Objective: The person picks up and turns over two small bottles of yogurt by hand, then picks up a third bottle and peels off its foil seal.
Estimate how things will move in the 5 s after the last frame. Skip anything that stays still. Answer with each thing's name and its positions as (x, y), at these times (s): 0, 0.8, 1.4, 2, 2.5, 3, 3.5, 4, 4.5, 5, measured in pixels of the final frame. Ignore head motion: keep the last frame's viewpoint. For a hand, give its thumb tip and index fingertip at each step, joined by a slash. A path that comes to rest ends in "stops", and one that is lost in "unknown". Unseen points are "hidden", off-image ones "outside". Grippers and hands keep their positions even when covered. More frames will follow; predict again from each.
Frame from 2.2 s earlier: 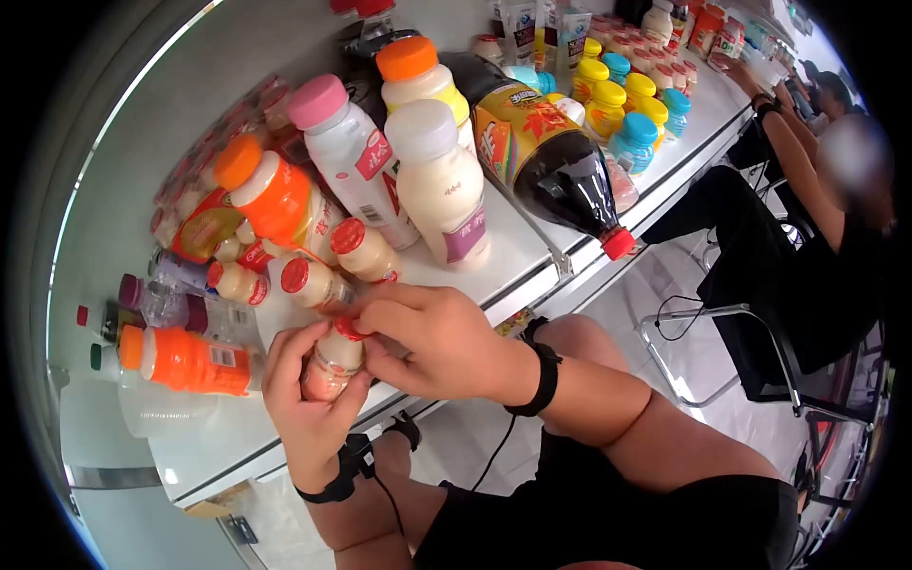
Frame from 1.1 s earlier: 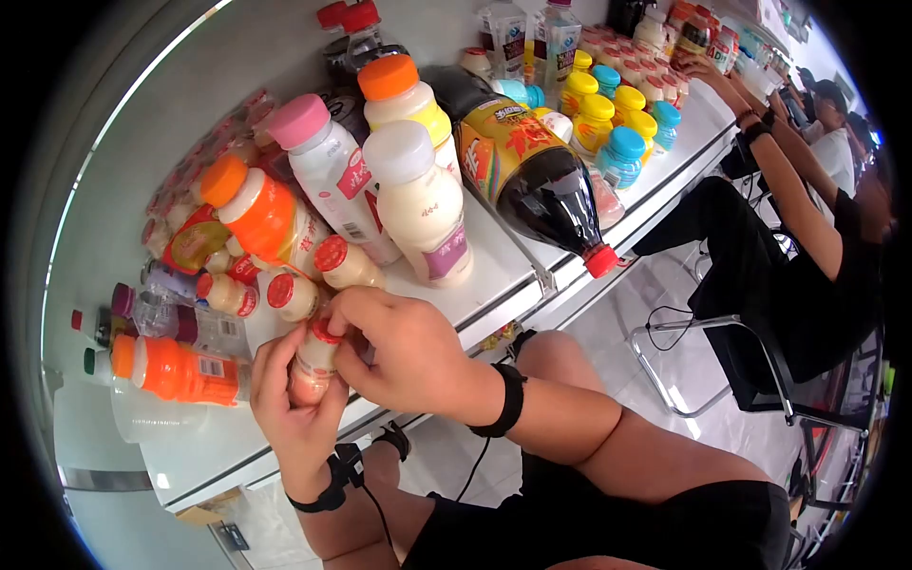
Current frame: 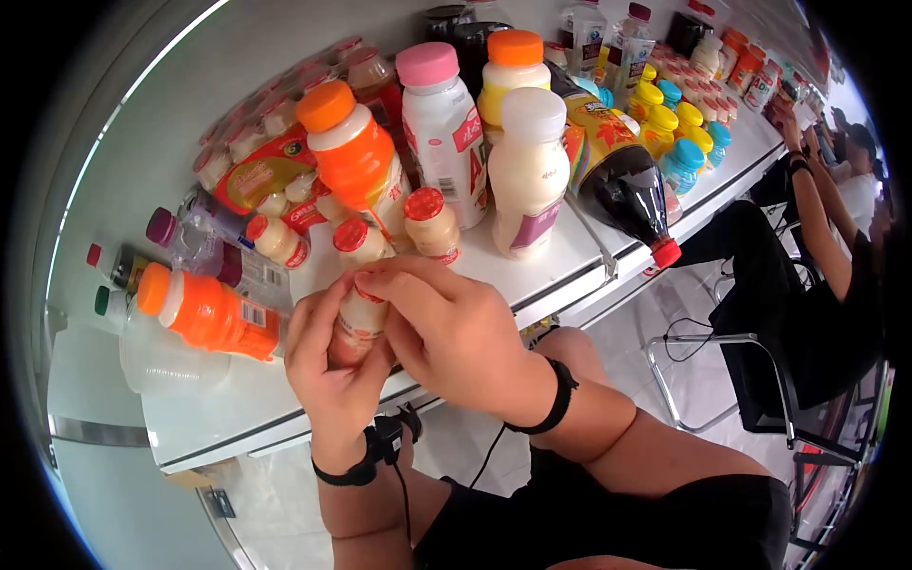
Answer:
small yogurt bottle with red foil lid: (358, 322) (358, 326) (355, 326) (370, 325) (391, 325) (399, 328) stops
right hand: (401, 307)/(369, 278) (400, 302)/(369, 276) (391, 295)/(373, 275) (407, 303)/(399, 285) (433, 306)/(432, 286) (433, 301)/(429, 280) (421, 324)/(419, 289) (423, 313)/(431, 292) (425, 312)/(432, 288) (437, 308)/(439, 290)

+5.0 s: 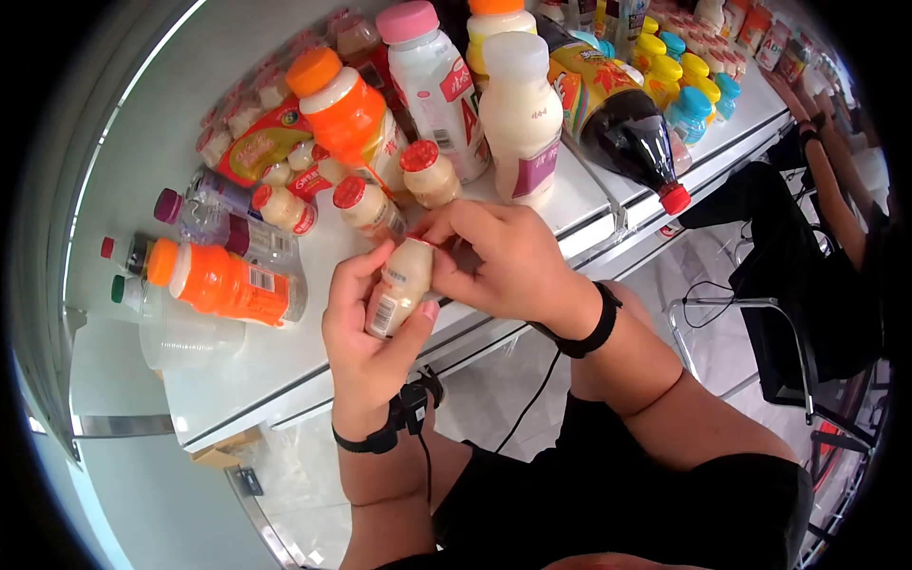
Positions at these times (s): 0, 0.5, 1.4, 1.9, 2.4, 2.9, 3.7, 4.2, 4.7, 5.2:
small yogurt bottle with red foil lid: (400, 288) (409, 286) (401, 284) (405, 284) (408, 282) (383, 273) (391, 282) (401, 281) (395, 279) (390, 275)
left hand: (432, 303)/(389, 242) (442, 300)/(399, 245) (431, 295)/(386, 239) (432, 293)/(393, 241) (433, 295)/(397, 240) (378, 272)/(361, 246) (400, 300)/(376, 248) (428, 307)/(383, 246) (384, 290)/(384, 249) (391, 290)/(378, 246)
right hand: (440, 260)/(440, 242) (441, 256)/(447, 237) (434, 258)/(426, 223) (437, 258)/(425, 222) (441, 258)/(415, 221) (443, 260)/(410, 222) (432, 248)/(408, 218) (437, 238)/(417, 217) (444, 237)/(420, 218) (433, 245)/(409, 215)

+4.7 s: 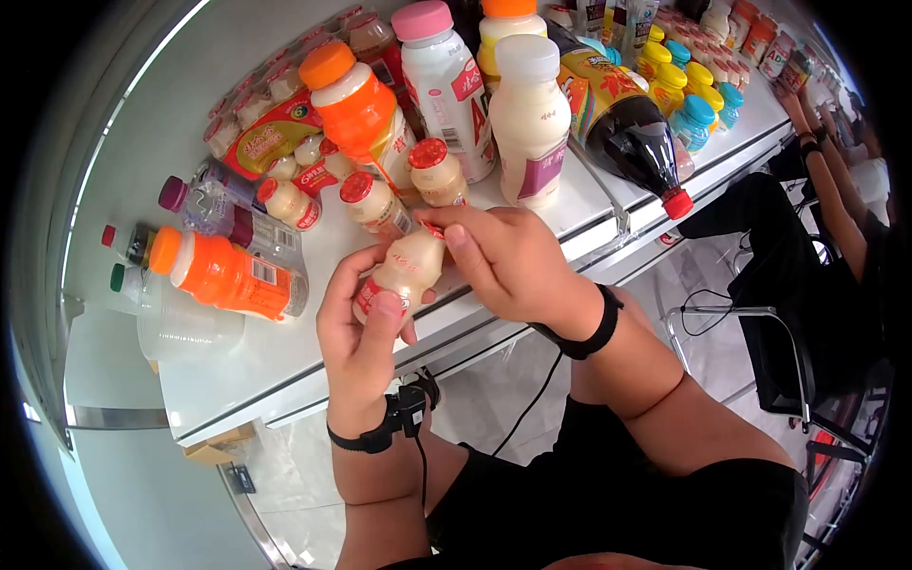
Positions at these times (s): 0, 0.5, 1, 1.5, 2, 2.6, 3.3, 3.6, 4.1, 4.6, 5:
small yogurt bottle with red foil lid: (400, 275) (396, 271) (397, 269) (409, 271) (407, 268) (398, 265) (400, 272) (394, 277) (414, 287) (431, 282) (432, 288)
left hand: (390, 285)/(390, 245) (396, 285)/(384, 242) (427, 291)/(374, 236) (441, 303)/(386, 240) (438, 296)/(387, 238) (410, 285)/(372, 234) (404, 295)/(379, 239) (378, 296)/(377, 244) (411, 303)/(402, 255) (443, 315)/(413, 253) (444, 316)/(413, 260)
right hand: (451, 235)/(427, 215) (439, 242)/(416, 212) (438, 238)/(427, 212) (443, 235)/(430, 213) (447, 237)/(433, 210) (442, 244)/(432, 212) (443, 238)/(437, 228) (442, 223)/(428, 215) (440, 247)/(452, 239) (455, 229)/(463, 234) (447, 254)/(478, 255)

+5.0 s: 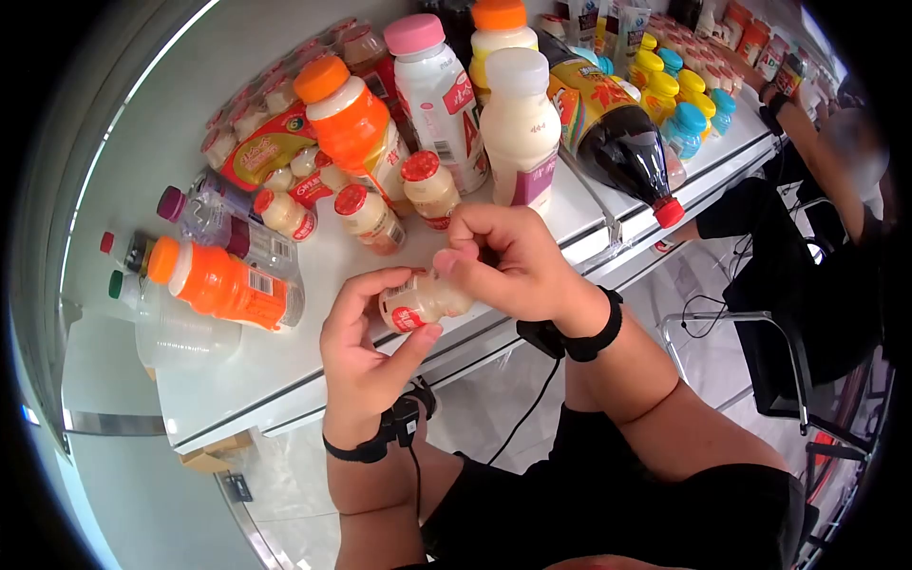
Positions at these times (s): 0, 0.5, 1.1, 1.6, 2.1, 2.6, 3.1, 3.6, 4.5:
small yogurt bottle with red foil lid: (425, 299) (354, 280) (321, 208) (318, 203) (317, 211) stops
small yogurt bottle with red foil lid: (285, 215) (285, 215) (285, 215) (285, 215) (285, 215) (287, 215) (288, 234) (336, 298) (343, 277)
left hand: (436, 326)/(405, 271) (392, 283)/(348, 250) (340, 256)/(310, 228) (315, 234)/(325, 212) (283, 213)/(268, 193) (290, 199)/(275, 187) (305, 244)/(278, 212) (336, 286)/(316, 261) (346, 281)/(301, 240)
right hand: (439, 266)/(470, 266) (442, 306)/(423, 263) (435, 280)/(444, 262) (447, 283)/(459, 273) (454, 289)/(469, 279) (454, 289)/(468, 282) (444, 284)/(452, 279) (490, 320)/(488, 276) (692, 426)/(714, 342)

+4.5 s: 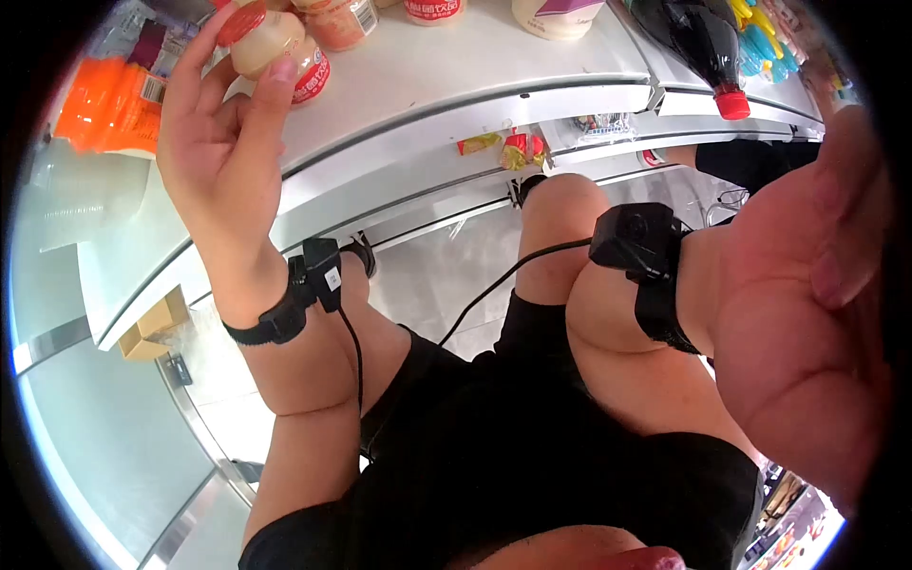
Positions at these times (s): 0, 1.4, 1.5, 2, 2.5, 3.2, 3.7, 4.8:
small yogurt bottle with red foil lid: (276, 51) (275, 52) (274, 51) (307, 44) (348, 44) (336, 59) (331, 69) (312, 76)
left hand: (280, 60)/(230, 13) (309, 81)/(254, 27) (310, 81)/(259, 27) (332, 80)/(280, 21) (361, 109)/(306, 12) (340, 105)/(318, 23) (327, 105)/(315, 32) (324, 94)/(300, 39)

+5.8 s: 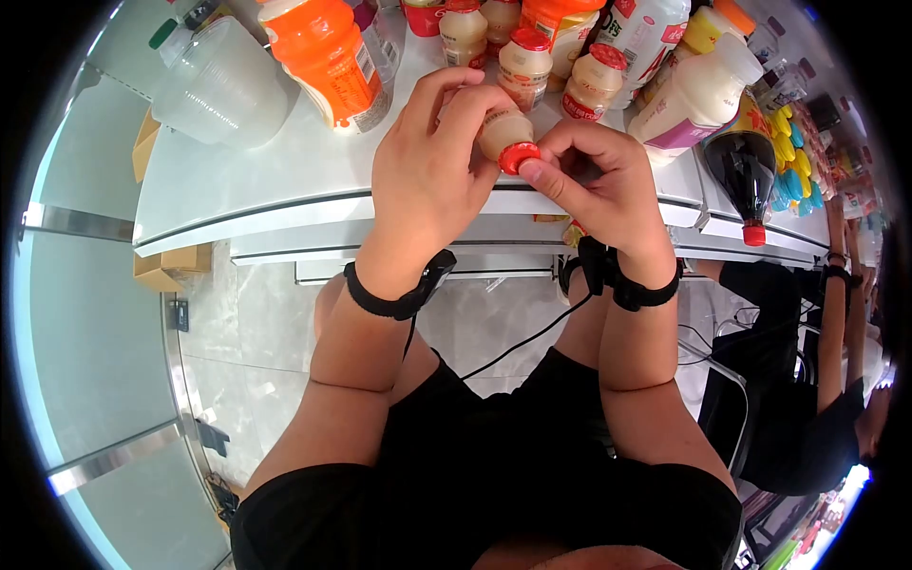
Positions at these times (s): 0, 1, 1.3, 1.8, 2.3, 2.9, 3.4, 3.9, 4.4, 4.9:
small yogurt bottle with red foil lid: (499, 131) (510, 121) (509, 120) (512, 124) (522, 129) (523, 127) (508, 116) (506, 118) (519, 124) (531, 127)
left hand: (487, 146)/(503, 103) (487, 142)/(507, 88) (488, 143)/(509, 87) (486, 144)/(520, 90) (495, 146)/(533, 99) (489, 147)/(530, 99) (486, 142)/(517, 89) (477, 135)/(513, 86) (481, 137)/(523, 91) (497, 129)/(536, 97)
right hand: (521, 170)/(537, 171) (551, 131)/(546, 131) (551, 129)/(547, 138) (554, 138)/(554, 148) (567, 150)/(559, 157) (551, 176)/(567, 152) (555, 151)/(547, 125) (553, 147)/(544, 142) (563, 156)/(563, 149) (563, 174)/(572, 150)

